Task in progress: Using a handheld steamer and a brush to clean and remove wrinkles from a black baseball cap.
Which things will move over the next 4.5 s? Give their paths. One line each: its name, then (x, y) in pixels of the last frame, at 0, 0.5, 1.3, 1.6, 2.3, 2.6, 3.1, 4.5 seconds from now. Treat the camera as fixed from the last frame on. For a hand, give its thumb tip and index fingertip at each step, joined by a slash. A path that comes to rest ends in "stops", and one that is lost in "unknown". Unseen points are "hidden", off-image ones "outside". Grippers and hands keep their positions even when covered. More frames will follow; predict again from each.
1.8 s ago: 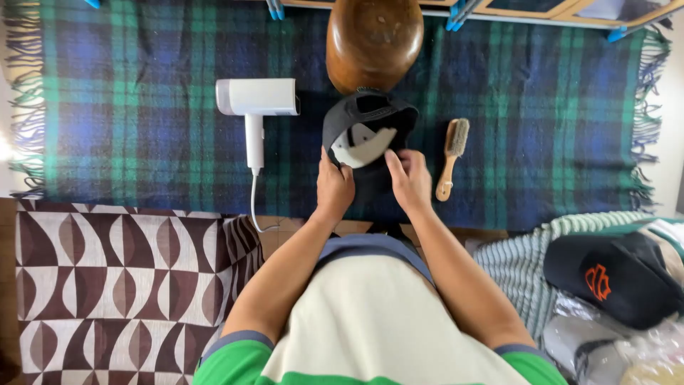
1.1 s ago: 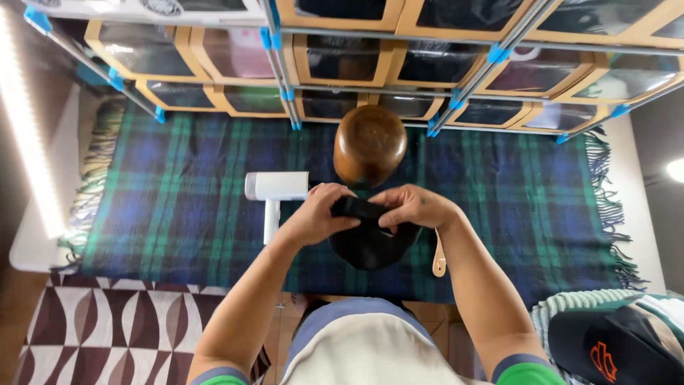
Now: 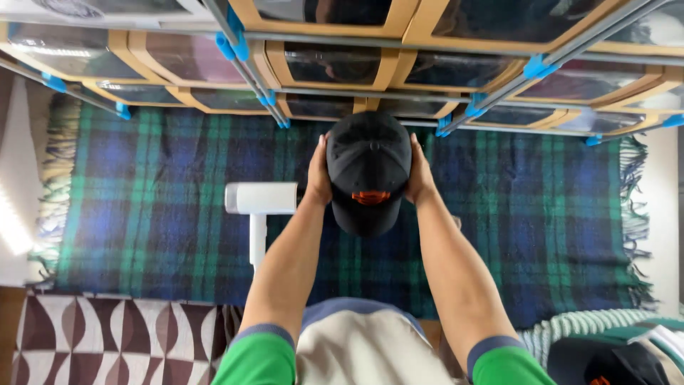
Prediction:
black baseball cap with orange logo: (369, 171) (370, 236) (365, 242) (364, 243) (356, 255) (358, 255) (364, 240) (362, 261)
wooden-handled brush: (456, 222) (456, 222) (456, 222) (456, 222) (456, 222) (456, 222) (449, 240) (406, 212)
left hand: (328, 130)/(338, 126) (319, 209)/(330, 195) (309, 244)/(312, 236) (325, 261)/(322, 254) (342, 197)/(353, 197) (334, 198)/(350, 201) (329, 281)/(327, 275) (355, 279)/(328, 248)
right hand: (408, 131)/(392, 136) (421, 209)/(410, 198) (421, 249)/(412, 237) (396, 271)/(395, 263) (384, 213)/(370, 205) (392, 210)/(378, 204) (439, 269)/(450, 266) (421, 252)/(417, 237)

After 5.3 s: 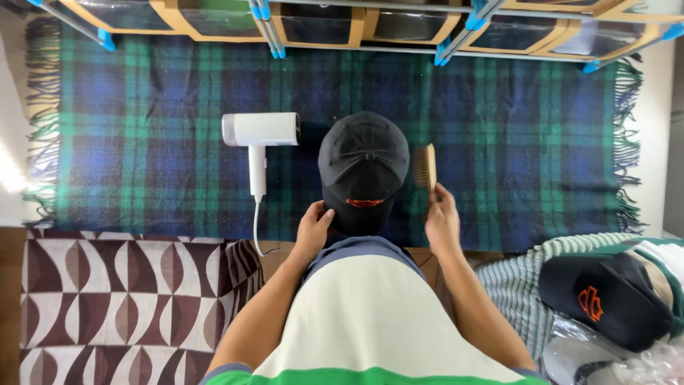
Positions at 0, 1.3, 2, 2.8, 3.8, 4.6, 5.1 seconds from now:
wooden-handled brush: (430, 180) (383, 145) (401, 169) (390, 117) (295, 194) (346, 225) (309, 235)
left hand: (333, 211)/(330, 201) (332, 212)/(332, 207) (373, 204)/(366, 175) (386, 116)/(376, 123) (301, 193)/(296, 181) (359, 208)/(342, 179) (337, 220)/(334, 215)
right hand: (434, 194)/(435, 185) (403, 166)/(401, 159) (395, 195)/(413, 192) (383, 180)/(387, 172) (403, 161)/(406, 137) (400, 160)/(407, 137) (333, 246)/(330, 218)

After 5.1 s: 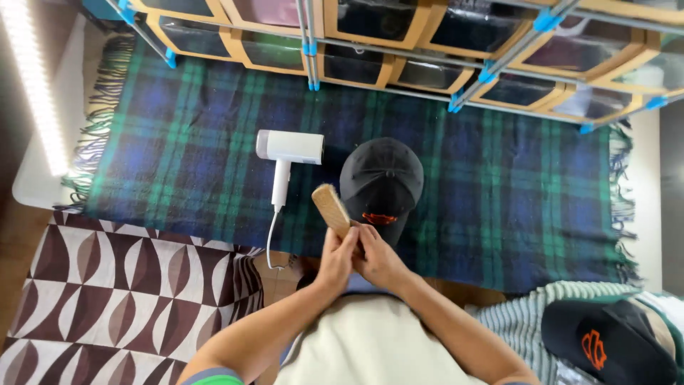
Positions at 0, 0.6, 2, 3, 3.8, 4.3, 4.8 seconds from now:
wooden-handled brush: (338, 219) (418, 157) (403, 243) (422, 182) (422, 153) (461, 215) (459, 213)
left hand: (353, 227)/(351, 223) (349, 228)/(345, 221) (342, 226)/(345, 231) (340, 224)/(345, 230) (340, 229)/(344, 235) (339, 207)/(336, 202) (344, 216)/(346, 217)
right hand: (348, 251)/(348, 223) (420, 166)/(420, 168) (412, 255)/(418, 252) (423, 199)/(430, 203) (430, 164)/(432, 183) (457, 235)/(466, 222) (420, 154)/(410, 149)

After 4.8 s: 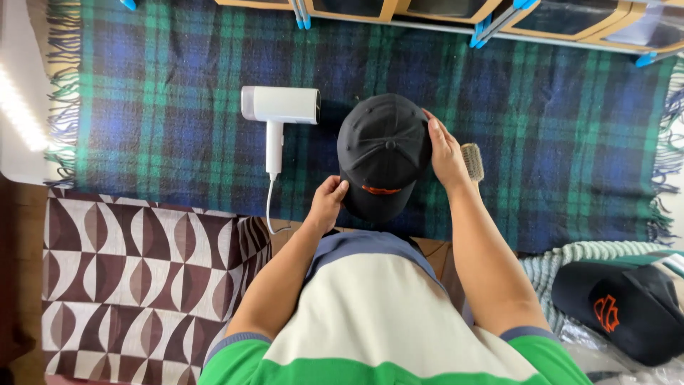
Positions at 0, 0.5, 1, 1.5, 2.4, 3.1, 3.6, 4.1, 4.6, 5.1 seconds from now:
black baseball cap with orange logo: (382, 155) (384, 157) (381, 157) (382, 165) (381, 163) (389, 154) (384, 151) (385, 141) (384, 143) (380, 151)
white handheld steamer: (279, 110) (281, 109) (317, 81) (439, 102) (423, 95) (320, 122) (419, 38) (327, 58) (405, 26) (318, 63)
left hand: (347, 182)/(349, 182) (290, 142)/(269, 137) (316, 118)/(289, 111) (388, 120)/(397, 91) (371, 110)/(380, 90) (314, 151)/(293, 146) (383, 50)/(385, 40) (307, 83)/(304, 84) (376, 44)/(364, 43) (309, 93)/(300, 89)
right hand: (430, 120)/(419, 110) (436, 138)/(435, 125) (392, 162)/(435, 124) (389, 168)/(440, 135) (391, 169)/(440, 135) (393, 168)/(442, 132) (410, 145)/(433, 116) (414, 134)/(430, 111) (420, 133)/(431, 116) (405, 133)/(415, 102)

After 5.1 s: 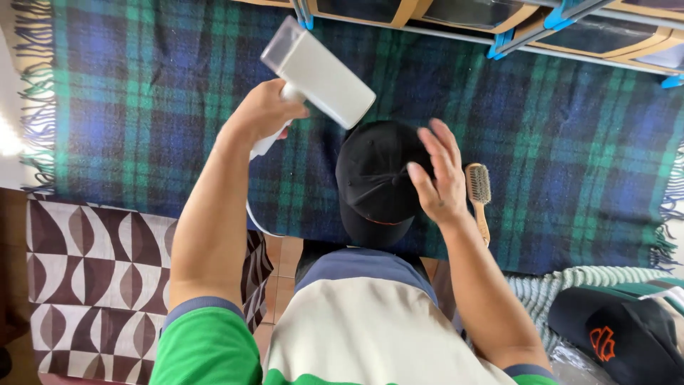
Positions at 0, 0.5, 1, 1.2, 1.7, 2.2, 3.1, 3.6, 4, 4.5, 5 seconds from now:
white handheld steamer: (316, 77) (297, 115) (300, 132) (292, 138) (459, 136) (465, 137) (343, 80) (293, 154) (292, 169) (404, 132) (438, 130)
left hand: (305, 113)/(295, 105) (301, 153)/(299, 138) (322, 164)/(314, 149) (300, 174)/(292, 180) (395, 152)/(411, 121) (400, 132)/(411, 125) (312, 118)/(313, 106) (306, 181)/(299, 178) (307, 196)/(297, 193) (352, 167)/(344, 151) (374, 149)/(380, 136)
right hand: (411, 164)/(423, 130) (436, 142)/(430, 131) (451, 154)/(419, 163) (431, 168)/(439, 143) (389, 185)/(447, 152) (390, 189)/(444, 156) (410, 142)/(420, 114) (409, 136)/(417, 114) (411, 127)/(418, 111) (430, 137)/(430, 120) (444, 141)/(434, 125)

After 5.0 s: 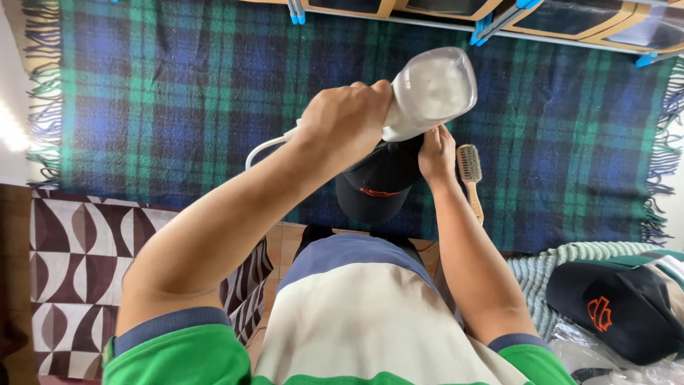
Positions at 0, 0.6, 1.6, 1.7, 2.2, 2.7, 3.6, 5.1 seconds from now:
black baseball cap with orange logo: (381, 166) (381, 156) (414, 151) (414, 151) (376, 159) (377, 165) (390, 151) (390, 148)
white handheld steamer: (425, 96) (337, 104) (354, 167) (397, 167) (485, 152) (437, 112) (481, 169) (465, 70)
left hand: (367, 118)/(373, 107) (320, 141)/(305, 131) (362, 180)/(359, 165) (407, 195)/(396, 165) (343, 198)/(343, 198) (343, 199)/(343, 199) (376, 159)/(359, 124) (377, 160)/(357, 124)
right hand: (434, 119)/(424, 107) (427, 116)/(418, 104) (352, 244)/(363, 201) (383, 230)/(406, 180) (489, 191)/(487, 194) (448, 151)/(458, 129) (490, 187)/(471, 186) (478, 99)/(475, 107)

